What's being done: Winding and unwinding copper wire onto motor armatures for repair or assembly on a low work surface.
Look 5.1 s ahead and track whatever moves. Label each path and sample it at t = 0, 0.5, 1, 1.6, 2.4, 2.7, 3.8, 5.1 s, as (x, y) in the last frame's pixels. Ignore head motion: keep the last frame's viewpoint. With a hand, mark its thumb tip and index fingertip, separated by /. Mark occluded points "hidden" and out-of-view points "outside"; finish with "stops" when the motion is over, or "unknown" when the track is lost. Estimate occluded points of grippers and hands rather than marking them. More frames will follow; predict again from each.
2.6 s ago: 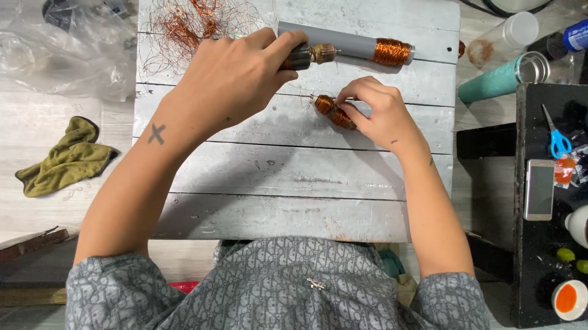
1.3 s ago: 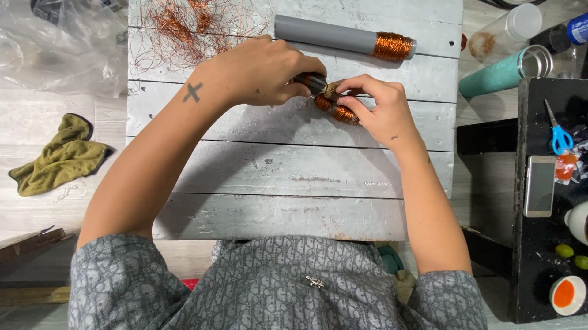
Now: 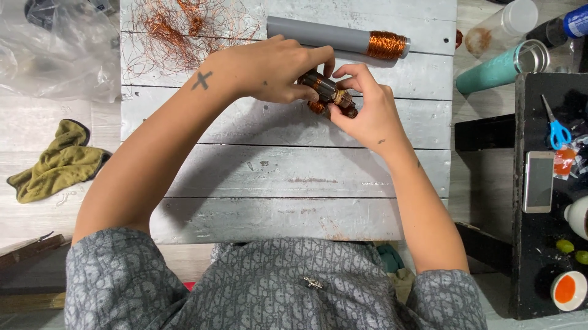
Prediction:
left hand: (309, 95)/(319, 75) (313, 100)/(323, 76) (316, 107)/(328, 91) (315, 108)/(334, 89) (318, 110)/(326, 90) (316, 108)/(335, 84) (318, 107)/(328, 87) (320, 111)/(325, 87)
right hand: (335, 110)/(338, 75) (330, 117)/(333, 80) (336, 121)/(333, 89) (341, 113)/(344, 95) (331, 122)/(342, 96) (341, 117)/(341, 96) (335, 117)/(334, 94) (339, 111)/(349, 99)

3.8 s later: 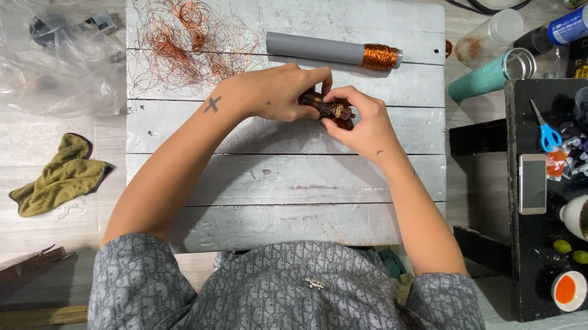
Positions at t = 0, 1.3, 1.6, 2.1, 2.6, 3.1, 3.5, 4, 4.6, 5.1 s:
dark motor armature: (321, 105) (320, 106) (320, 106) (319, 106) (321, 103) (324, 103) (326, 104) (324, 110) (341, 93) (365, 94)
left hand: (313, 114)/(322, 95) (314, 118)/(319, 95) (316, 119)/(314, 96) (318, 118)/(312, 97) (318, 111)/(313, 93) (322, 120)/(319, 95) (325, 120)/(325, 93) (322, 125)/(315, 100) (325, 101)/(314, 83) (313, 87)/(297, 90)
right hand: (329, 123)/(328, 102) (333, 118)/(341, 106) (325, 121)/(338, 111) (331, 116)/(337, 120) (324, 131)/(325, 126) (338, 127)/(330, 127) (340, 120)/(336, 95) (336, 120)/(328, 99) (354, 110)/(352, 81) (375, 113)/(376, 85)

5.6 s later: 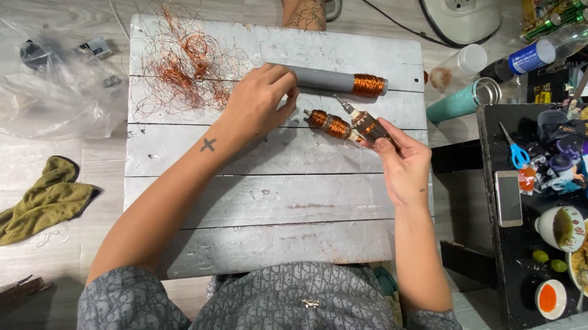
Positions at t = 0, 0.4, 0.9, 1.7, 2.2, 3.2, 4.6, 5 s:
dark motor armature: (370, 127) (383, 140) (380, 146) (380, 146) (384, 152) stops
copper-wound motor armature: (329, 123) (329, 123) (347, 139) (334, 125) (333, 142) (320, 130) (318, 129) (316, 125)
left hand: (293, 89)/(287, 94) (289, 93)/(282, 96) (333, 144)/(340, 126) (330, 137)/(317, 125) (277, 133)/(288, 66) (277, 115)/(280, 111) (95, 155)/(96, 121) (328, 195)/(352, 181)
right hand: (379, 140)/(383, 120) (389, 155)/(392, 134) (385, 162)/(391, 146) (379, 162)/(388, 144) (386, 167)/(460, 119) (323, 140)/(317, 115) (321, 139)/(314, 116) (320, 146)/(312, 114)

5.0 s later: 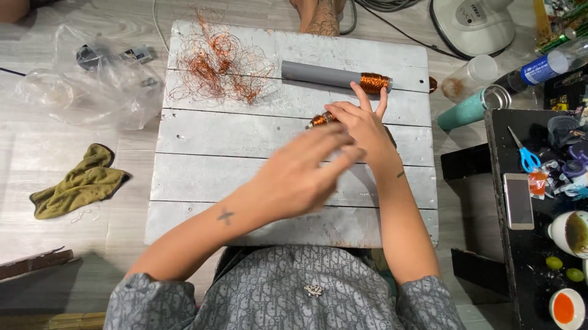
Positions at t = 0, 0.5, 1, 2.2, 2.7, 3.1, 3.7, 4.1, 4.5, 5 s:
copper-wound motor armature: (328, 118) (331, 122) (331, 121) (336, 119) (350, 107) (341, 109) (323, 119) (321, 120) (329, 120) (341, 118)
left hand: (337, 163)/(359, 146) (329, 105)/(324, 62) (302, 131)/(322, 87) (310, 114)/(309, 118) (287, 133)/(290, 133) (280, 165)/(284, 168) (287, 192)/(289, 193) (311, 153)/(308, 160) (312, 42)/(314, 44) (276, 96)/(276, 98)
right hand: (331, 139)/(325, 109) (330, 134)/(328, 109) (331, 131)/(330, 111) (334, 130)/(331, 106) (339, 117)/(344, 92) (333, 118)/(337, 96) (318, 126)/(318, 110) (320, 128)/(321, 107) (334, 131)/(326, 110) (336, 130)/(338, 105)

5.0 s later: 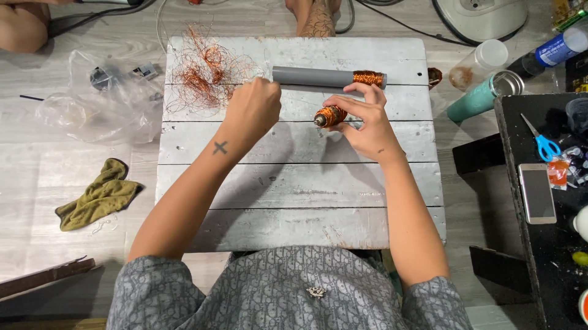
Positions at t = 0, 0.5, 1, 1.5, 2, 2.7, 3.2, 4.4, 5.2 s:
copper-wound motor armature: (332, 115) (331, 110) (315, 123) (315, 133) (324, 128) (326, 119) (319, 124) (318, 132) (312, 130)
left hand: (267, 97)/(268, 100) (288, 174)/(290, 176) (303, 164)/(305, 170) (293, 70)/(286, 79) (257, 91)/(258, 100) (288, 172)/(293, 177) (301, 157)/(309, 164) (275, 114)/(276, 119) (290, 165)/(293, 175)
right hand: (328, 127)/(327, 102) (321, 124)/(326, 96) (313, 132)/(314, 110) (327, 142)/(312, 125) (324, 138)/(319, 115) (320, 133)/(320, 105) (316, 138)/(318, 114) (317, 144)/(312, 121) (309, 142)/(309, 119)

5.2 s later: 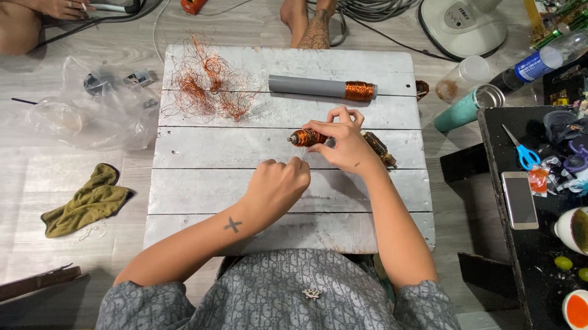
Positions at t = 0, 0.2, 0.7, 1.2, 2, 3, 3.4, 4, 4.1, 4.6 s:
left hand: (289, 171)/(291, 180) (281, 162)/(284, 172) (276, 136)/(277, 143) (285, 142)/(280, 146) (282, 156)/(280, 160) (271, 140)/(264, 148) (260, 130)/(269, 128) (250, 164)/(250, 159) (251, 154)/(256, 141) (279, 150)/(285, 127)

